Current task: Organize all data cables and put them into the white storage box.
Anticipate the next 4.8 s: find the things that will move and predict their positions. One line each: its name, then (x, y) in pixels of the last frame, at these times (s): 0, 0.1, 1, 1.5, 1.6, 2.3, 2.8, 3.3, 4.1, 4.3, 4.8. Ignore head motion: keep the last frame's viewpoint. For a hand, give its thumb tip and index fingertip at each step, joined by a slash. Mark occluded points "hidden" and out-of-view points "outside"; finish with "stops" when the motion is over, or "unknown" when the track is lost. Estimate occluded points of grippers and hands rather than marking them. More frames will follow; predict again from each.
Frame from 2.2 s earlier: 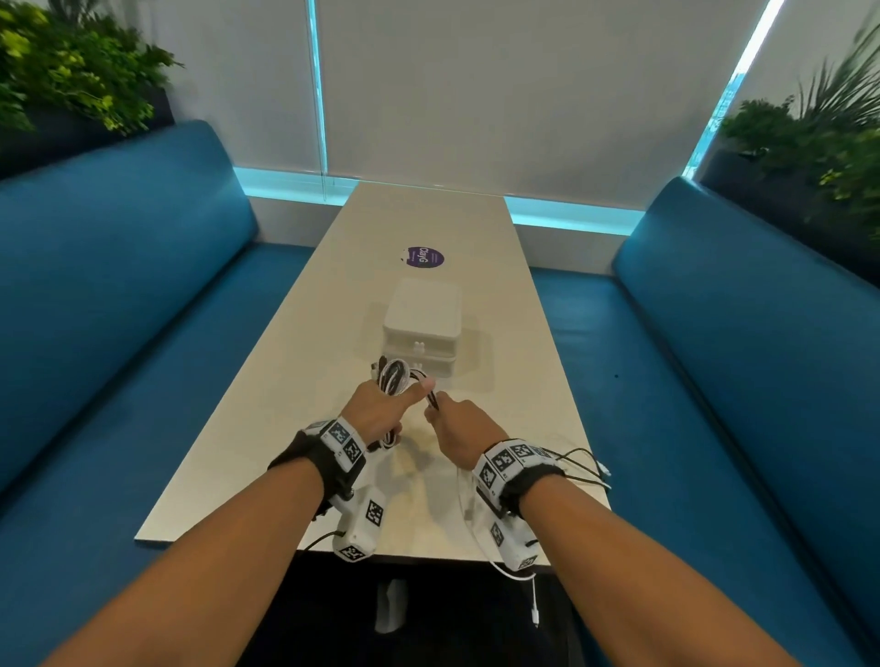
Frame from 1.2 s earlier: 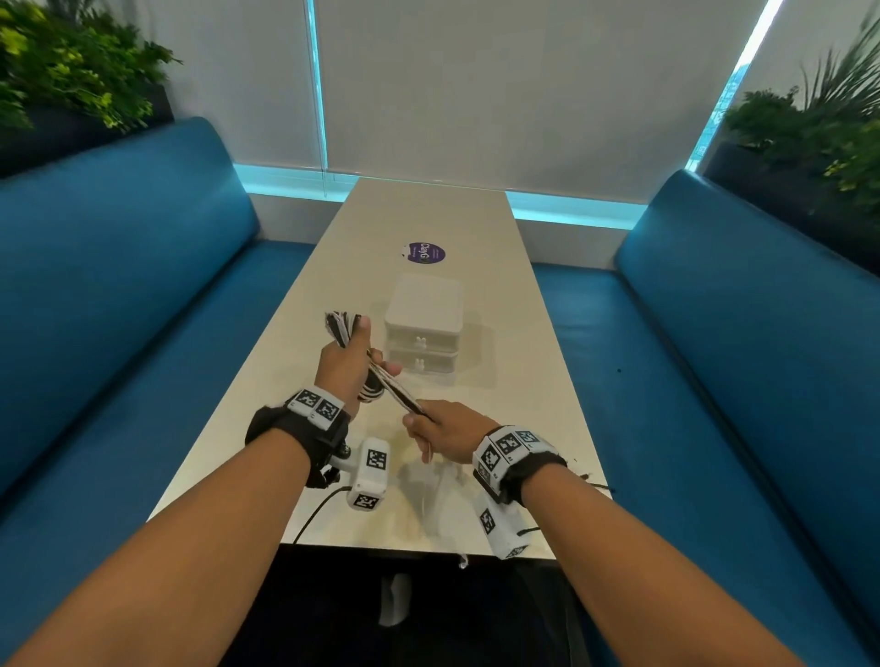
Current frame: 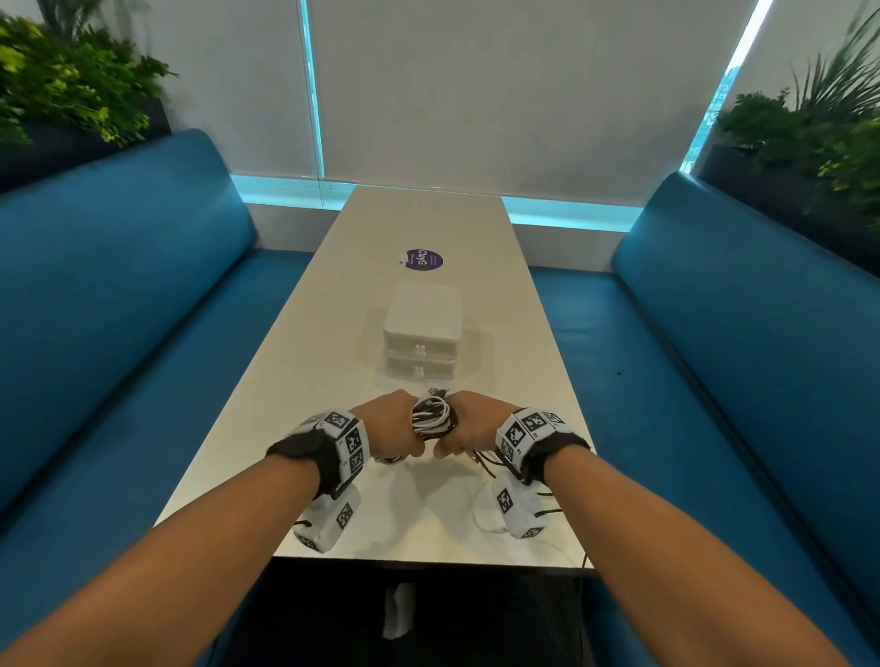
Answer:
bundle of black and white data cables: (428, 418) (430, 418) (412, 413) (422, 400) (422, 396) (396, 389) (387, 377) (376, 366) (420, 412) (417, 415) (410, 417)
left hand: (418, 451)/(423, 440) (417, 445)/(420, 436) (402, 440)/(403, 434) (439, 415)/(425, 424) (439, 405)/(422, 416) (438, 380)/(405, 400) (410, 362)/(400, 378) (403, 366)/(391, 375) (404, 442)/(408, 434) (406, 445)/(406, 432) (421, 449)/(414, 444)
right hand: (437, 455)/(434, 438) (431, 454)/(427, 429) (430, 429)/(432, 432) (438, 413)/(442, 413) (435, 410)/(442, 401) (431, 411)/(423, 410) (406, 411)/(405, 393) (413, 422)/(406, 435) (424, 444)/(420, 435) stops

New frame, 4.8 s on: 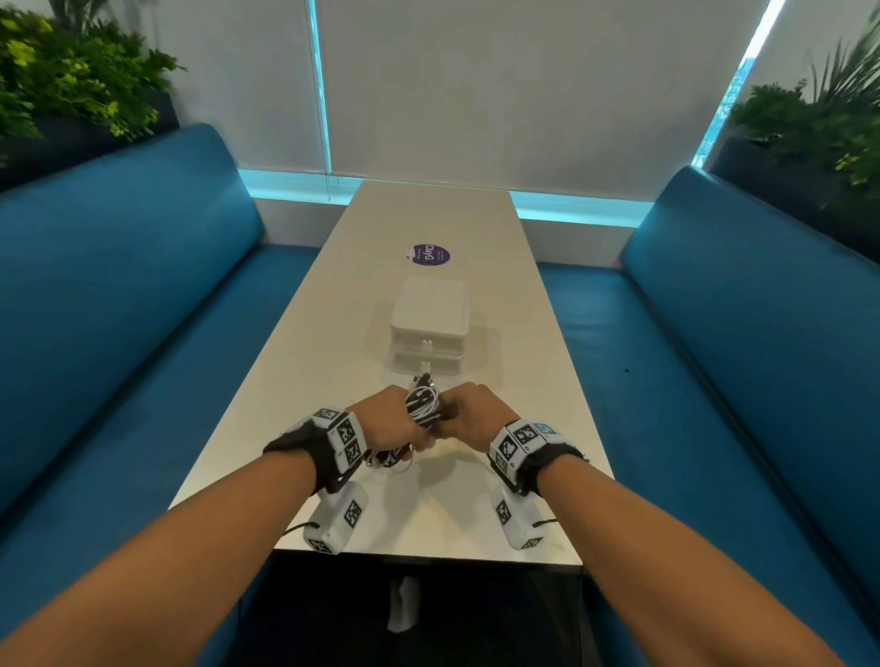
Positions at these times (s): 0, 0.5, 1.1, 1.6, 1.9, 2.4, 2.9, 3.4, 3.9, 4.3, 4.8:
bundle of black and white data cables: (417, 413) (416, 384) (394, 389) (423, 399) (401, 388) (426, 407) (434, 428) (451, 431) (435, 407) (432, 408) (444, 418)
left hand: (428, 445)/(421, 440) (423, 408)/(423, 407) (416, 390)/(407, 396) (440, 416)/(442, 411) (412, 402)/(404, 402) (442, 431)/(439, 426) (437, 445)/(434, 438) (432, 407)/(450, 388) (412, 402)/(419, 391) (411, 417)/(414, 409) (397, 401)/(414, 387)
right hand: (431, 435)/(428, 429) (444, 421)/(427, 382) (438, 412)/(423, 415) (444, 400)/(442, 389) (424, 435)/(423, 438) (440, 439)/(432, 446) (448, 441)/(435, 434) (409, 428)/(418, 429) (435, 437)/(443, 422) (435, 428)/(441, 408) (405, 437)/(409, 422)

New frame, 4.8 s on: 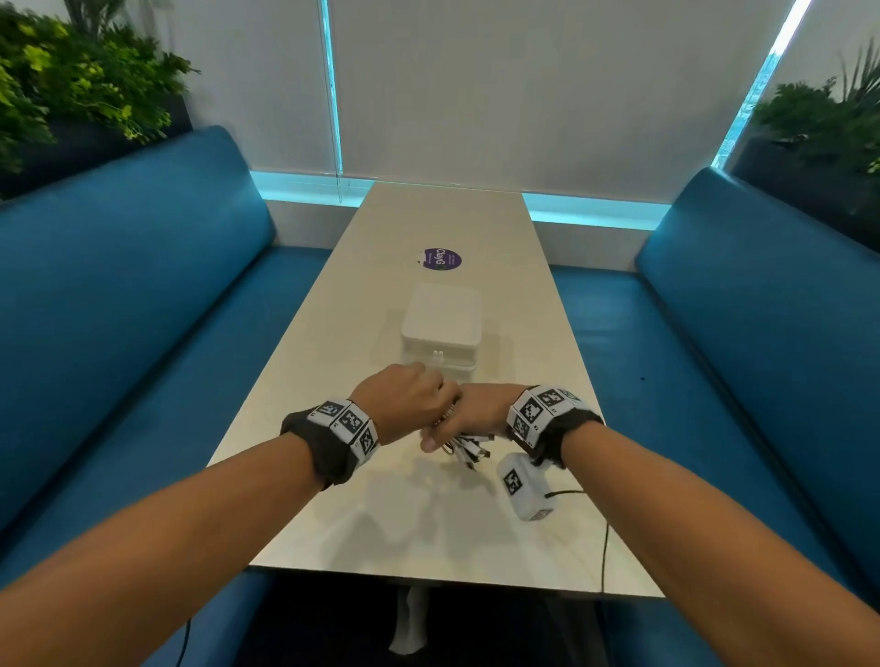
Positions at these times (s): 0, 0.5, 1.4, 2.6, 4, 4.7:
bundle of black and white data cables: (455, 435) (431, 410) (435, 410) (438, 356) (438, 350) (446, 400)
white storage box: (443, 327) (443, 327) (443, 327) (443, 327) (443, 327) (454, 349)
clear plastic drawer: (445, 374) (445, 374) (445, 374) (442, 405) (444, 437) (446, 446)
left hand: (406, 415)/(425, 401) (399, 401)/(415, 392) (425, 420)/(426, 417) (454, 416)/(418, 421) (407, 453)/(393, 460) (422, 429)/(434, 350)
right hand: (415, 456)/(419, 439) (440, 423)/(439, 417) (446, 411)/(446, 405) (447, 382)/(446, 370) (433, 378)/(443, 372) (444, 436)/(461, 423)

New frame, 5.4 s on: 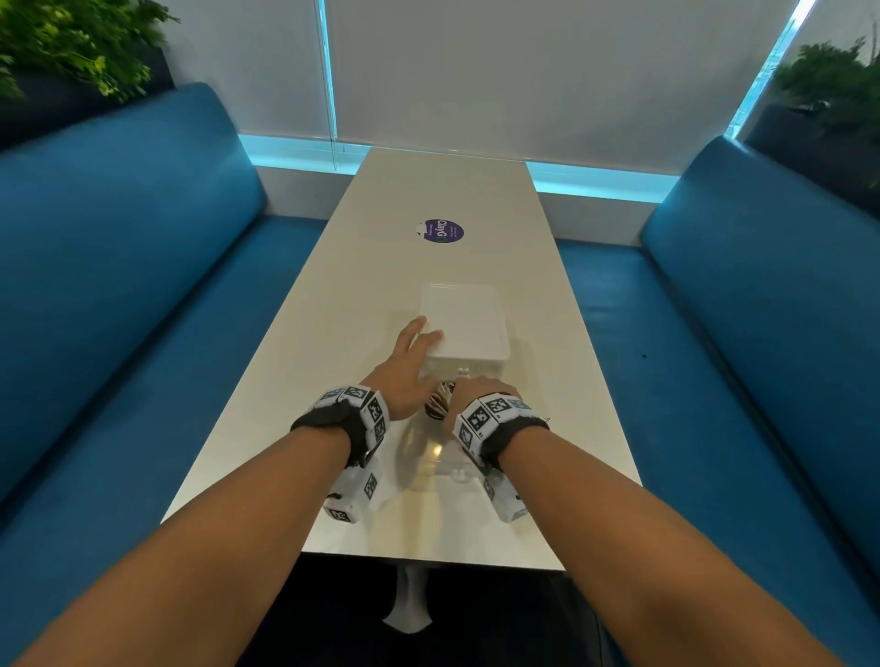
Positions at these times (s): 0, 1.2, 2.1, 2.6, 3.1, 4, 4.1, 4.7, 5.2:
bundle of black and white data cables: (443, 400) (445, 393) (460, 412) (458, 411) (459, 405) (458, 402) (456, 401) (446, 402) (455, 402)
clear plastic drawer: (440, 440) (440, 440) (440, 440) (440, 440) (471, 420) (469, 415) (468, 414) (453, 411) (458, 411)
left hand: (435, 378)/(439, 333) (434, 408)/(438, 334) (440, 396)/(436, 342) (429, 375)/(442, 327) (424, 371)/(441, 326) stops
right hand: (456, 415)/(463, 410) (450, 406)/(462, 400) (462, 400)/(485, 386) (462, 390)/(498, 417) (474, 404)/(490, 416) (474, 401)/(491, 413) (473, 407)/(494, 415) (446, 402)/(476, 396) (478, 394)/(496, 408)

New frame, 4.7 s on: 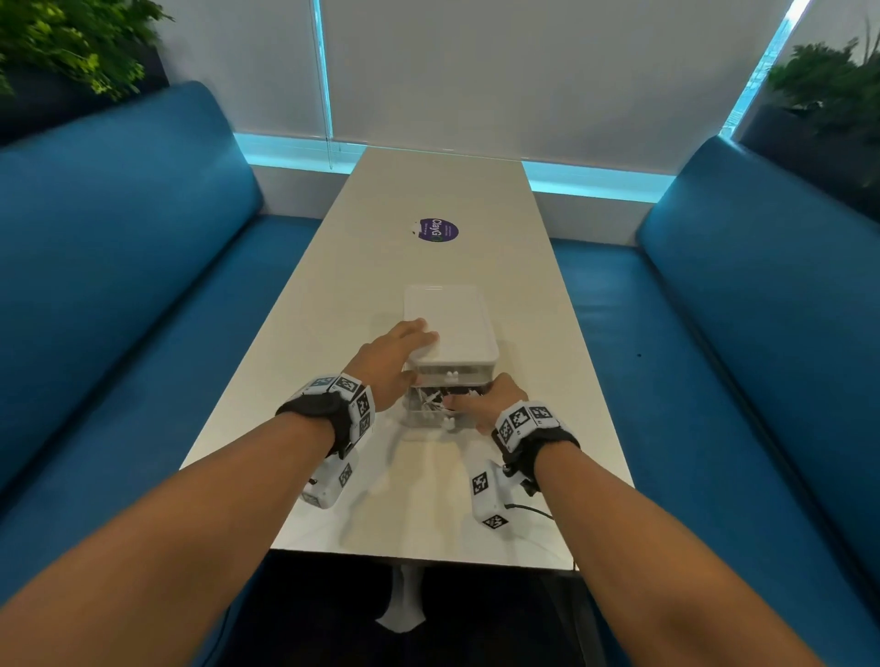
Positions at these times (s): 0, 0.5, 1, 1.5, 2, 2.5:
right hand: (438, 400)/(469, 395) (470, 392)/(488, 407) (476, 406)/(483, 412) (468, 399)/(477, 416) (465, 401)/(482, 407) (465, 422)/(483, 389)

